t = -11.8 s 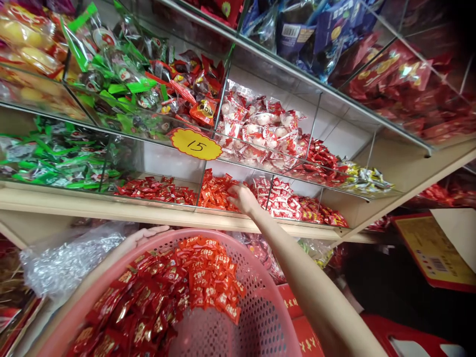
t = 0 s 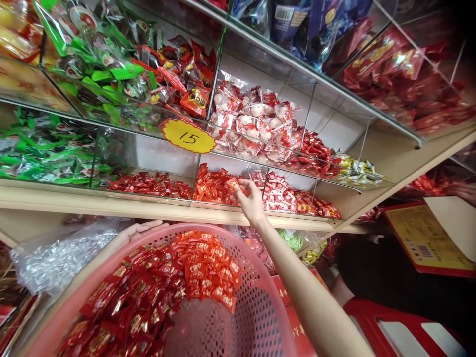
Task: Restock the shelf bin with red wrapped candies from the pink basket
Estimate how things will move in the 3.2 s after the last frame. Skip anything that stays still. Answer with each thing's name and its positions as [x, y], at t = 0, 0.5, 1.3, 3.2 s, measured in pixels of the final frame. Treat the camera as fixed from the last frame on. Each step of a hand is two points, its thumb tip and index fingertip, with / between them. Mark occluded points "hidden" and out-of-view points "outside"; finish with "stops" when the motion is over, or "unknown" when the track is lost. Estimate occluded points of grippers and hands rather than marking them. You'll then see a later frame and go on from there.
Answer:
red wrapped candy: [233, 185] [240, 252] hidden hidden
right hand: [231, 186]/[233, 183] [240, 256]/[238, 250] [240, 263]/[236, 263] [234, 194]/[234, 201]

